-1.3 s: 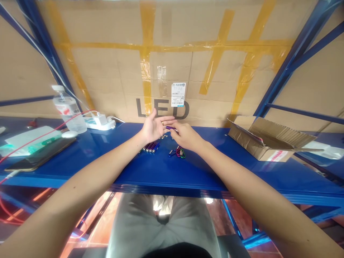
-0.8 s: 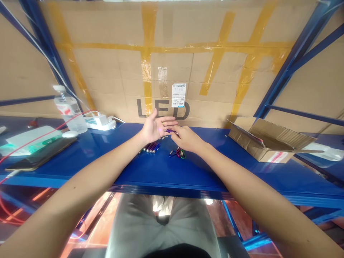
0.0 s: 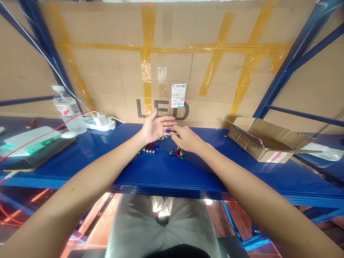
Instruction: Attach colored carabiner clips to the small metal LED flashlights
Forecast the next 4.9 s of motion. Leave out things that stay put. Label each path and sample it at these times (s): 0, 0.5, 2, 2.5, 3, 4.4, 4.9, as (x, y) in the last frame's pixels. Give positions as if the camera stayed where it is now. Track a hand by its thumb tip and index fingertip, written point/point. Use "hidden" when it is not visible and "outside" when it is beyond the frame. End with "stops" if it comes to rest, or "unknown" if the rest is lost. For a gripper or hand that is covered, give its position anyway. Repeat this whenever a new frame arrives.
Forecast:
left hand: (155, 107)/(175, 117) (155, 107)/(175, 117) (156, 107)/(175, 118) (159, 106)/(175, 119) (167, 126)/(168, 124) (163, 128)/(164, 127) (161, 132)/(161, 133)
right hand: (172, 133)/(167, 135) (172, 132)/(169, 134) (172, 132)/(164, 126) (173, 131)/(164, 126) (180, 129)/(175, 128) (177, 128)/(178, 128) (175, 133)/(172, 134)

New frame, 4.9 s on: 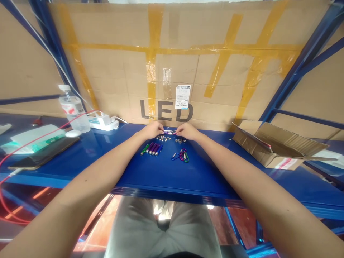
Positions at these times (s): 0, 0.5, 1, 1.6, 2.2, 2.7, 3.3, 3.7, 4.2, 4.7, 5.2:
blue metal LED flashlight: (160, 150) (160, 150) (159, 150) (174, 129) (185, 125) (181, 131) (181, 130) (181, 131) stops
left hand: (164, 133)/(164, 134) (161, 134)/(161, 134) (159, 151)/(166, 143) (174, 137)/(178, 124) (168, 135)/(171, 137) (169, 139)/(173, 140) (169, 142)/(172, 145) (172, 146)/(173, 145) (167, 146)/(171, 147) (174, 134)/(174, 134) (176, 133)/(178, 132)
right hand: (178, 134)/(175, 135) (176, 136)/(174, 135) (186, 133)/(185, 136) (179, 127)/(178, 127) (184, 128)/(183, 127) (180, 136)/(180, 132) (182, 136)/(181, 132) (181, 135)/(179, 132) (183, 136)/(180, 133) (182, 135)/(179, 133) (180, 137)/(177, 135)

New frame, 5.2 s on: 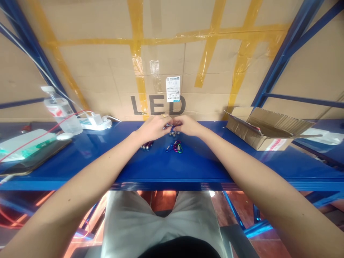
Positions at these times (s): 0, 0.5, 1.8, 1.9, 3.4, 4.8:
right hand: (174, 130)/(171, 128) (174, 128)/(171, 126) (176, 122)/(170, 125) (176, 123)/(169, 125) (172, 125)/(176, 124) (173, 129)/(170, 125)

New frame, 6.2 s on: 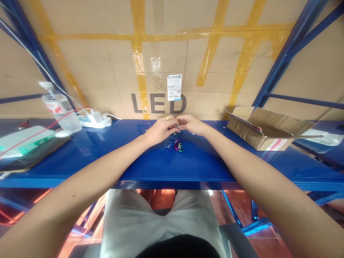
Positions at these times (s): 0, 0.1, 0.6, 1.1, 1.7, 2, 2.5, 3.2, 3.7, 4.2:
blue metal LED flashlight: (177, 127) (177, 127) (176, 121) (176, 122) (175, 124) (174, 124) (174, 125) (175, 124) (168, 125) (164, 134)
left hand: (178, 128)/(179, 129) (177, 129)/(177, 127) (174, 125)/(172, 121) (171, 126)/(173, 124) (170, 123)/(172, 124) (168, 120)/(169, 122) (170, 121)/(173, 122) (174, 123)/(174, 123) (160, 113)/(163, 113) (157, 116)/(160, 117)
right hand: (176, 130)/(175, 127) (176, 130)/(174, 126) (177, 123)/(174, 123) (176, 125)/(172, 125) (176, 127)/(174, 125) (176, 128)/(174, 125) (174, 128)/(175, 123) (176, 127)/(176, 123) (166, 127)/(169, 122) (163, 137)/(163, 132)

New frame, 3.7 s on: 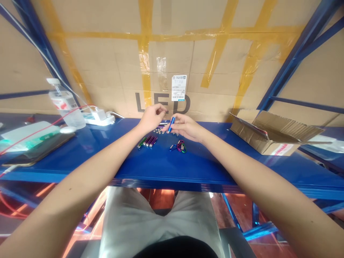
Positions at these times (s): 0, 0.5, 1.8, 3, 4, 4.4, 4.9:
blue metal LED flashlight: (171, 125) (167, 134) (169, 134) (171, 136) stops
left hand: (164, 112)/(167, 113) (160, 115)/(163, 116) (162, 133)/(163, 135) (162, 135)/(159, 137) (164, 134)/(164, 136) (163, 137)/(164, 136) (170, 132)/(170, 133)
right hand: (169, 127)/(173, 123) (166, 136)/(166, 132) (170, 135)/(167, 136) (173, 135)/(168, 136) (173, 135)/(168, 138) (173, 135)/(169, 136) (172, 136)/(172, 134)

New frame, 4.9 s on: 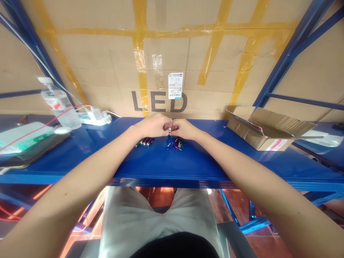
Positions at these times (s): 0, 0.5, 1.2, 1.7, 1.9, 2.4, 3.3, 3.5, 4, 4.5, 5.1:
left hand: (167, 131)/(168, 131) (167, 131)/(170, 133) (166, 132)/(170, 134) (161, 120)/(165, 122) (157, 121)/(160, 123) (156, 133)/(159, 134) (153, 134)/(155, 134) (153, 133)/(155, 135) (156, 135)/(156, 134) (156, 134)/(158, 135) (157, 135)/(158, 135)

